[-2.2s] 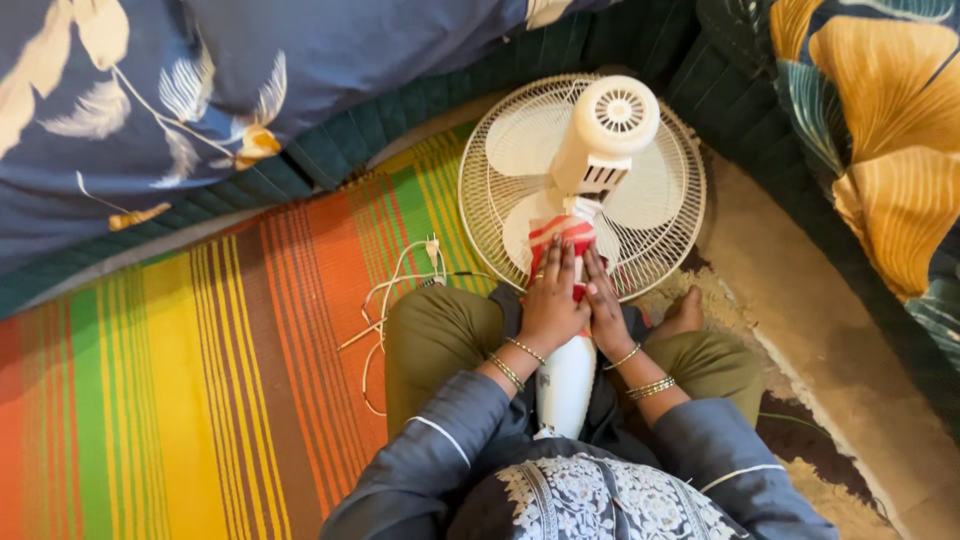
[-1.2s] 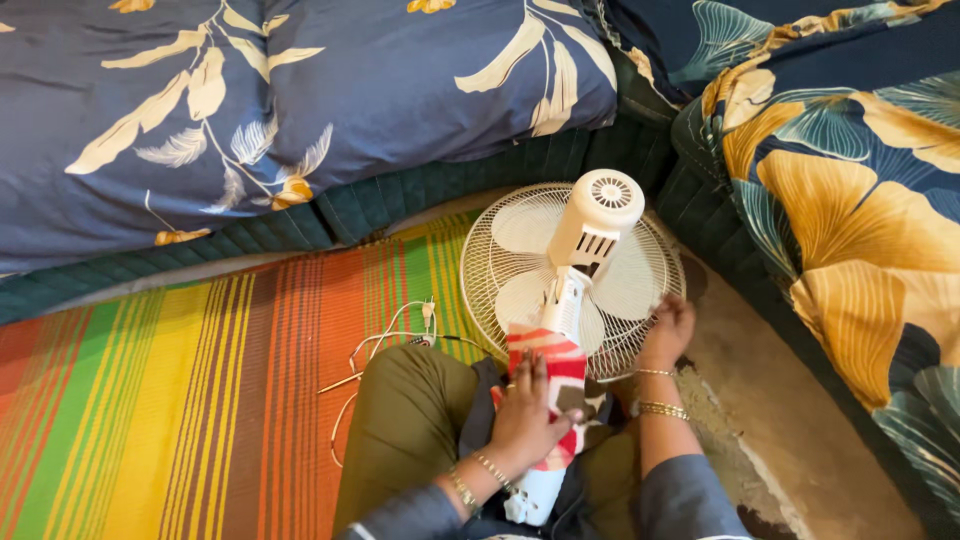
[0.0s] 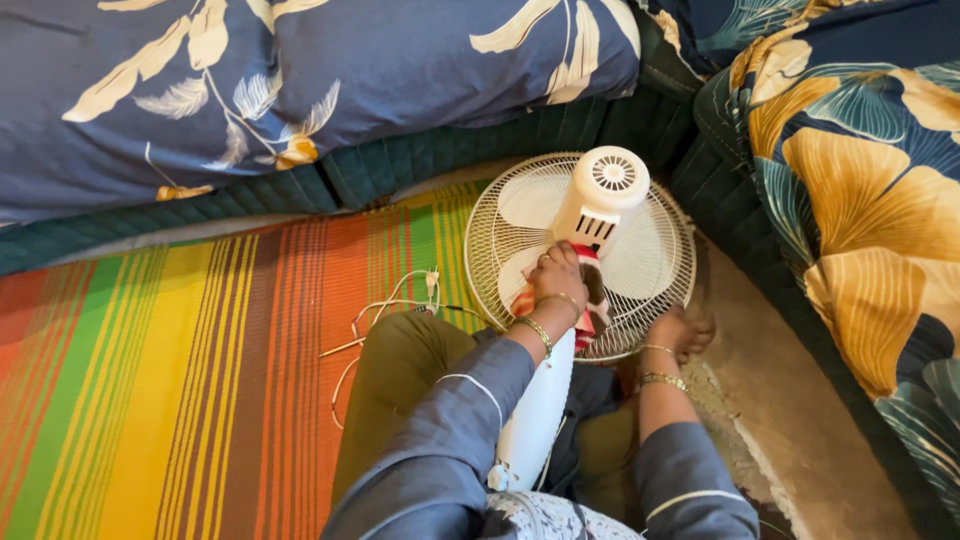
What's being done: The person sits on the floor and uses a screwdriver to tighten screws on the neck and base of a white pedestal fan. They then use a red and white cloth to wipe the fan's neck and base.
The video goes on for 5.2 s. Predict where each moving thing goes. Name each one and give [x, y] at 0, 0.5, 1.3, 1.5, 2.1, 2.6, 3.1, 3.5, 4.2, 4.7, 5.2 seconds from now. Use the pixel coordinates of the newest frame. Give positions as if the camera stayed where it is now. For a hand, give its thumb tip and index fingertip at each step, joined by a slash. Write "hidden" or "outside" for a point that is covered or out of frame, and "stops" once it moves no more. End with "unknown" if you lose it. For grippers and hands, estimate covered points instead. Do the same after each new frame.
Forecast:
red and white patterned cloth: [573, 295] [574, 313] [550, 382] [549, 398] [571, 297] [580, 278] [579, 291] [567, 332] [556, 393] [574, 321] [584, 293]
left hand: [578, 281]/[556, 243] [583, 334]/[547, 270] [564, 431]/[533, 354] [554, 459]/[541, 386] [585, 318]/[557, 258] [595, 264]/[552, 211] [588, 316]/[559, 246] [579, 372]/[563, 299] [553, 455]/[552, 370] [586, 338]/[576, 277] [585, 276]/[565, 228]
right hand: [675, 301]/[707, 312] [686, 299]/[661, 284] [686, 297]/[663, 282] [683, 296]/[659, 282] [678, 305]/[671, 312] [676, 306]/[676, 313] [681, 304]/[676, 311] [684, 302]/[674, 308] [671, 298]/[654, 293] [669, 299]/[655, 304] [667, 299]/[654, 309]

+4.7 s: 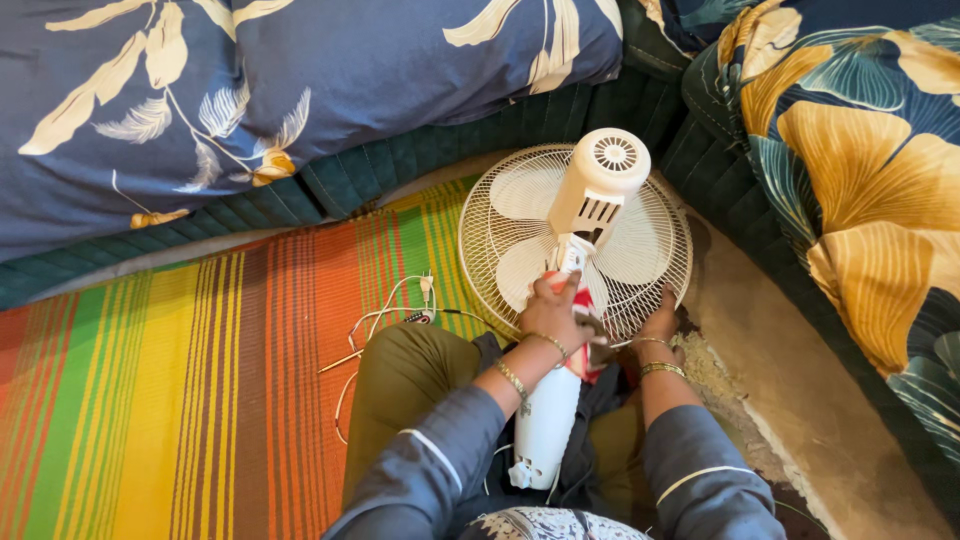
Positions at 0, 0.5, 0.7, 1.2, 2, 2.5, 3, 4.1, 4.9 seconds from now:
red and white patterned cloth: [576, 318] [584, 287] [584, 277] [586, 269] [567, 333] [568, 418] [576, 338] [570, 324] [564, 328]
left hand: [590, 335]/[575, 272] [584, 270]/[560, 222] [586, 249]/[551, 220] [577, 250]/[548, 247] [559, 345]/[527, 340] [561, 445]/[519, 428] [575, 339]/[539, 340] [589, 327]/[541, 289] [589, 334]/[546, 287]
right hand: [672, 285]/[657, 290] [669, 285]/[657, 296] [670, 286]/[658, 296] [672, 279]/[658, 286] [664, 284]/[647, 286] [671, 285]/[652, 282] [669, 287]/[651, 285] [661, 288]/[657, 287] [660, 308]/[652, 317]

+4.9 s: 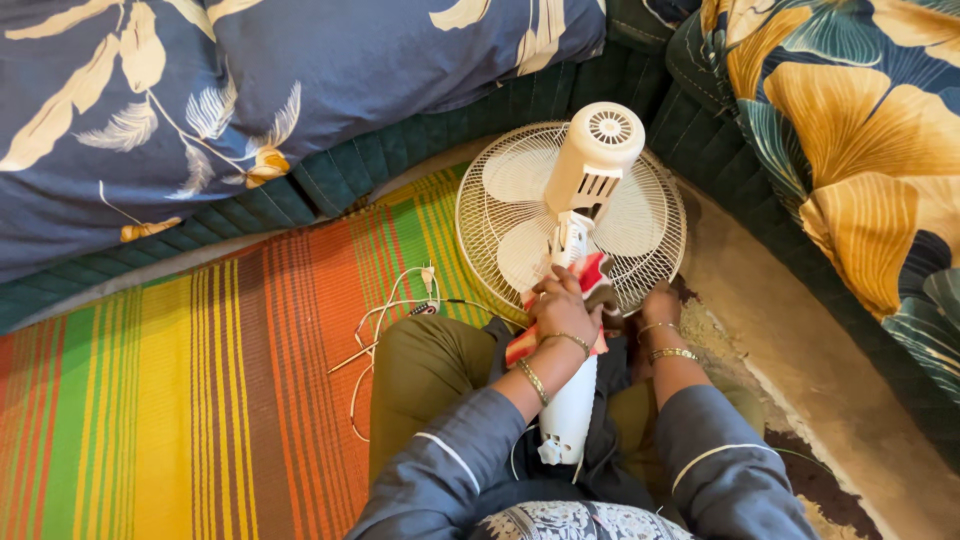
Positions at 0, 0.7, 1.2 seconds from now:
red and white patterned cloth: [573, 303] [576, 277] [577, 263]
left hand: [599, 307]/[553, 264] [579, 257]/[554, 216] [577, 243]/[561, 204]
right hand: [664, 276]/[655, 286] [667, 271]/[671, 285] [666, 272]/[674, 280]

